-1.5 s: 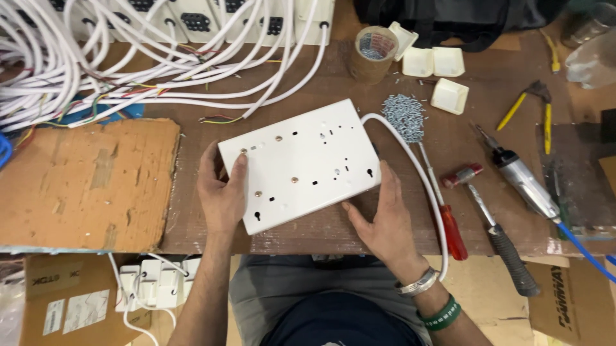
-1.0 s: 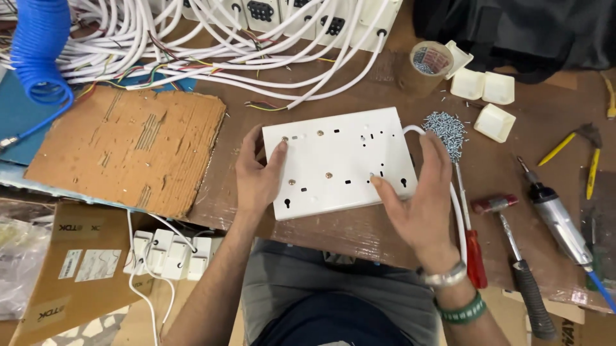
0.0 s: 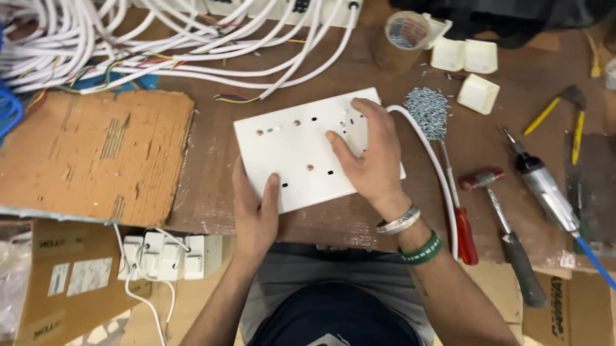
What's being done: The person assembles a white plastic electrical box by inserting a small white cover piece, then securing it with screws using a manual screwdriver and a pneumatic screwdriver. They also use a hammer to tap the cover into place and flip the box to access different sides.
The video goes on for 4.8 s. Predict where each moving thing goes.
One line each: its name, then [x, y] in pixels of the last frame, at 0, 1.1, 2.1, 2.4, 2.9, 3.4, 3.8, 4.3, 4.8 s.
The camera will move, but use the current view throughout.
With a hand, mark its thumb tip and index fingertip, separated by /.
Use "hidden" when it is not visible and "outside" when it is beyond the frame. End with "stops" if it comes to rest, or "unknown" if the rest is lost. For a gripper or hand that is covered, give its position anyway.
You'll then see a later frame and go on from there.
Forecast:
white electrical box with cable: [319, 151] [316, 145] [336, 203] [336, 208] [357, 215] [326, 165] [316, 171] stops
red-headed hammer with black grip: [507, 234] [507, 234] [507, 234] [507, 234] [507, 234] [517, 242] [537, 225] [438, 218] [439, 218]
left hand: [278, 177]/[243, 155] [298, 144]/[242, 117] [309, 253]/[239, 189] [302, 256]/[247, 194] [324, 256]/[311, 185] [308, 205]/[332, 132] [385, 203]/[370, 132] stops
right hand: [328, 135]/[353, 104] [339, 114]/[368, 89] [411, 212]/[443, 186] [445, 194]/[442, 182] [460, 191]/[470, 175] [513, 250]/[529, 242] [521, 233]/[552, 229] [415, 218]/[430, 236] [414, 216]/[423, 235]

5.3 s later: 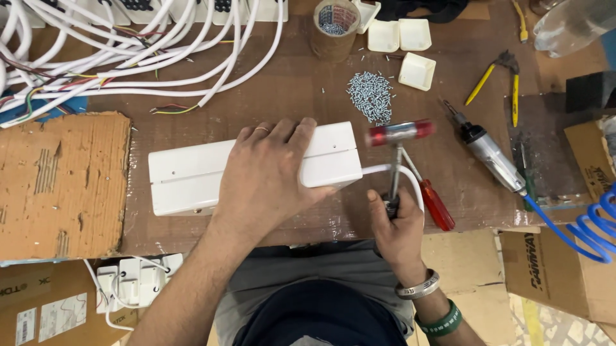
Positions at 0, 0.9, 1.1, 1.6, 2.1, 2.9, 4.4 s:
white electrical box with cable: [255, 169] [227, 175] [227, 175] [192, 190] [201, 181] [215, 171] [212, 181]
red-headed hammer with black grip: [393, 195] [373, 152] [285, 125] [217, 122] [215, 125] [400, 54] [169, 99]
left hand: [330, 186]/[304, 121] [199, 215]/[132, 148] [135, 191]/[140, 158] [111, 199]/[127, 164] [107, 196]/[132, 162] [302, 186]/[243, 126] [286, 197]/[222, 144]
right hand: [370, 197]/[381, 212] [402, 219]/[356, 121] [337, 174]/[282, 100] [273, 141]/[217, 105] [277, 152]/[219, 106] [377, 68]/[405, 44] [228, 124]/[178, 78]

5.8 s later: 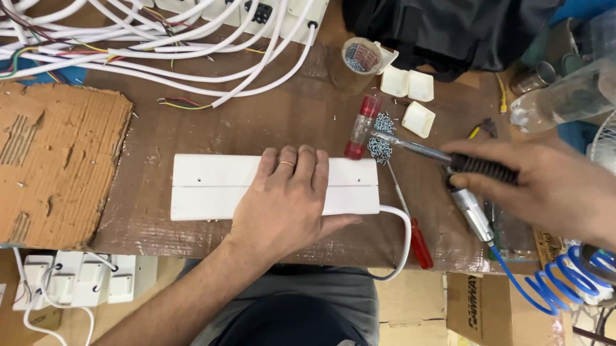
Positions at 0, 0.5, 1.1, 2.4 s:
white electrical box with cable: [275, 186] [277, 192] [287, 198] [293, 201]
red-headed hammer with black grip: [450, 161] [447, 171] [470, 212] [473, 258]
left hand: [360, 216]/[313, 149] [360, 218]/[314, 154] [365, 222]/[320, 160] outside
right hand: [471, 187]/[452, 151] [463, 197]/[448, 167] [466, 230]/[479, 211] outside

